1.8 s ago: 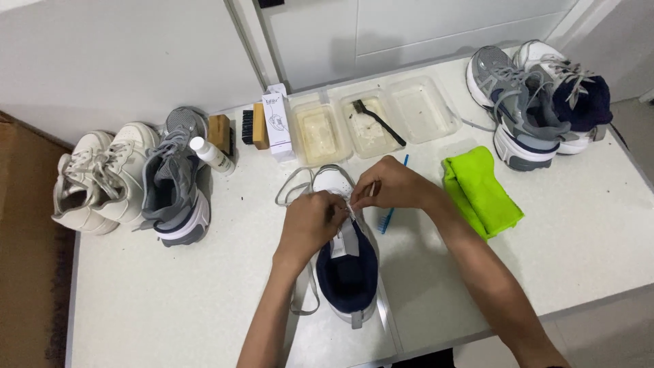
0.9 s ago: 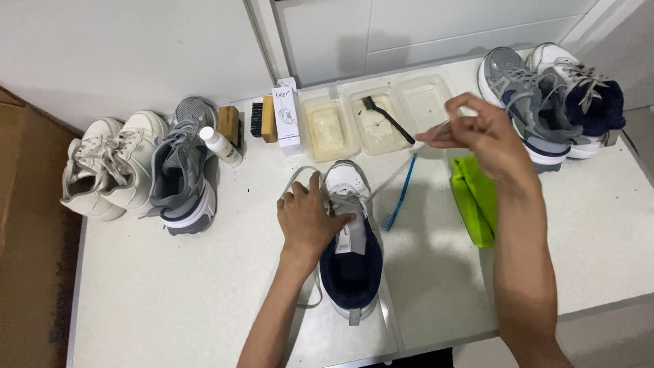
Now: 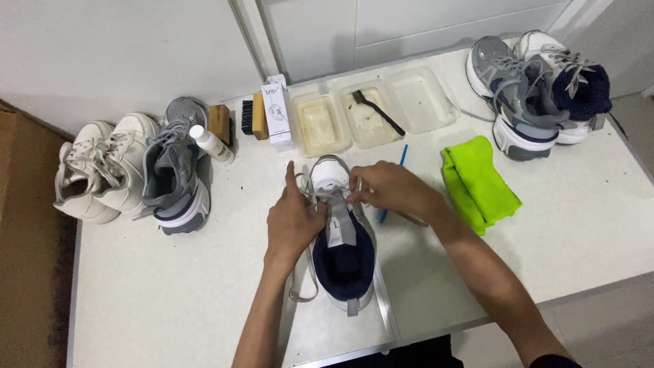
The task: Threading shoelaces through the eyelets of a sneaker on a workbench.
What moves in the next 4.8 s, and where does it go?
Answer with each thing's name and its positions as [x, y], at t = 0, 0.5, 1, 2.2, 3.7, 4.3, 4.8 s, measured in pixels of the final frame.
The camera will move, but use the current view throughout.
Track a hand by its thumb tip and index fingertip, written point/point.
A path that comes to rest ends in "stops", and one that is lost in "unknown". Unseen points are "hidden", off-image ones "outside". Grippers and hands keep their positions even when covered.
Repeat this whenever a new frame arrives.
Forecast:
gray shoelace: [342, 199] [359, 193] [336, 193] [317, 218] stops
left hand: [323, 205]/[290, 163] [318, 206]/[296, 179] [338, 218]/[310, 215] [307, 228]/[315, 235] [327, 234]/[319, 222] [328, 234]/[322, 218] [325, 229]/[320, 218]
right hand: [349, 203]/[355, 193] [471, 139]/[464, 137] [358, 180]/[343, 174] [317, 219]/[314, 209] [329, 233]/[311, 219] [326, 235]/[325, 225] [320, 220]/[322, 220]

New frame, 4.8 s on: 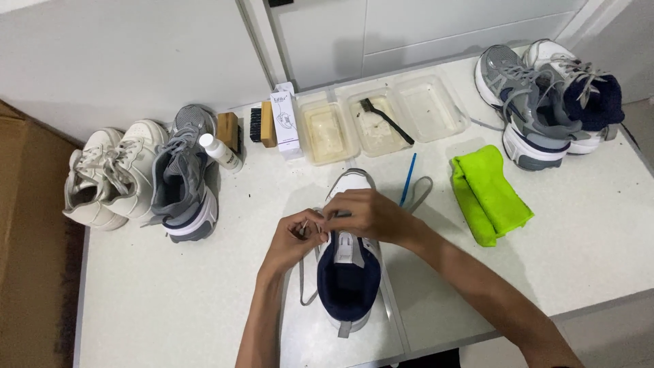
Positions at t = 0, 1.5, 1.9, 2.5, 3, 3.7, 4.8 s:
white sneaker with navy lining: [348, 251] [350, 230] [347, 226] [352, 227] [349, 227] [348, 228] [342, 227]
gray shoelace: [321, 227] [287, 220] [300, 220] [293, 215] [296, 214] [310, 230] [313, 230]
left hand: [331, 236]/[326, 225] [185, 223]/[174, 240] [268, 225]/[270, 218] [252, 214]/[250, 234] [264, 226]/[260, 238] [308, 217]/[308, 237] [307, 219]/[331, 187]
right hand: [327, 228]/[329, 228] [345, 264]/[364, 238] [341, 260]/[360, 234] [345, 260]/[362, 236] [339, 239]/[347, 231] [325, 254]/[305, 223] [350, 230]/[350, 199]

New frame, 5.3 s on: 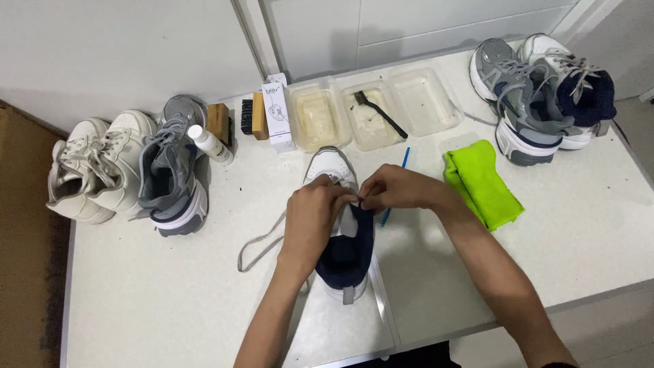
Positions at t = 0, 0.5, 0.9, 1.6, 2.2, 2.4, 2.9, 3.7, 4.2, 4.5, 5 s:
gray shoelace: [283, 227] [282, 228] [277, 232] [331, 202] [341, 204] stops
left hand: [353, 198]/[348, 199] [325, 207]/[337, 195] [323, 206]/[331, 202] [320, 208]/[324, 208] [329, 213]/[339, 179] [326, 211]/[338, 173] [334, 210]/[342, 167] [335, 214]/[335, 164] [337, 213]/[333, 161] [336, 216]/[339, 157] [333, 216]/[339, 153]
right hand: [359, 209]/[356, 206] [355, 209]/[352, 210] [342, 214]/[346, 200] [337, 221]/[346, 202] [355, 216]/[349, 214] [351, 218]/[349, 215] [349, 215]/[348, 216] [355, 208]/[349, 212] [352, 212]/[349, 214] [344, 218]/[348, 215] [343, 213]/[344, 205]

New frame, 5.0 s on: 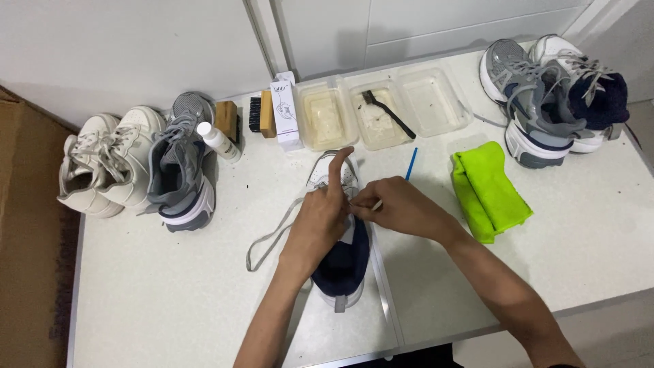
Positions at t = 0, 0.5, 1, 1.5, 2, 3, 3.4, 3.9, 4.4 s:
white sneaker with navy lining: [338, 230] [339, 231] [343, 232] [344, 227] [340, 228] [347, 230] stops
gray shoelace: [348, 199] [340, 196] [345, 198] [367, 197] [395, 203] [369, 204] [344, 199] stops
left hand: [339, 215]/[347, 152] [331, 215]/[322, 173] [350, 216]/[349, 177] [325, 233]/[289, 193] [325, 232]/[294, 195] [322, 229]/[312, 217] [318, 218]/[324, 235] [315, 217]/[323, 235] [313, 220]/[319, 224]
right hand: [350, 213]/[351, 205] [351, 209]/[348, 207] [365, 200]/[363, 200] [471, 139]/[483, 133] [542, 128]/[544, 114] [433, 195]/[447, 211] [367, 199]/[338, 188] [334, 219]/[336, 222] [330, 227]/[326, 229]

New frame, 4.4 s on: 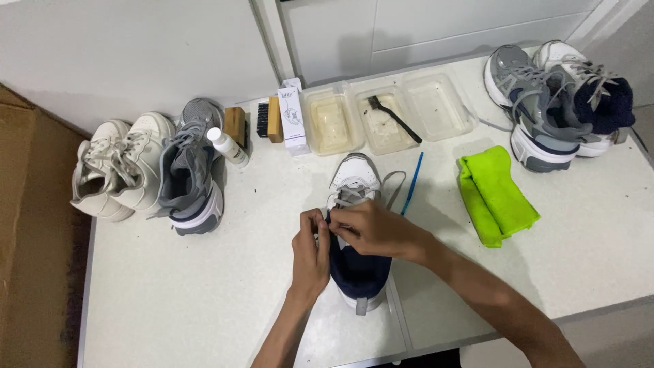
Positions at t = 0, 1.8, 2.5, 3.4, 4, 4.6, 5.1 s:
gray shoelace: [349, 199] hidden [325, 245] [346, 209] [348, 200] stops
blue toothbrush: [411, 189] [421, 177] [415, 217] [418, 223] stops
right hand: [338, 229]/[334, 231] [350, 224]/[358, 163] [369, 208]/[361, 179] [387, 211]/[382, 208] [390, 208]/[386, 213] [383, 207]/[387, 214] [381, 210]/[391, 216]

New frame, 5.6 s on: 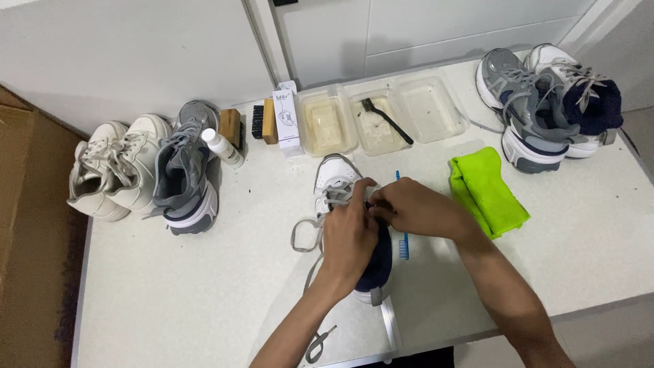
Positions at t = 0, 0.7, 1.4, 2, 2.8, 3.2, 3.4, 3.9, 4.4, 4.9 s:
gray shoelace: [334, 198] [336, 197] [331, 199] [328, 203] [328, 198] [329, 198] [328, 197] [321, 201] [351, 208] [375, 202]
left hand: [368, 220]/[372, 189] [366, 216]/[371, 185] [360, 215]/[362, 196] [360, 216]/[354, 183] [367, 224]/[373, 193] [367, 222]/[374, 198] [362, 219]/[369, 197] [367, 221]/[359, 199] [341, 237]/[297, 200] [334, 237]/[296, 212]
right hand: [371, 211]/[379, 217] [379, 223]/[383, 222] [369, 228]/[374, 216] [361, 226]/[372, 212] [373, 213]/[365, 216] [372, 215]/[366, 214] [371, 217]/[366, 213] [372, 210]/[369, 210] [414, 176]/[409, 181] [630, 76]/[649, 58]

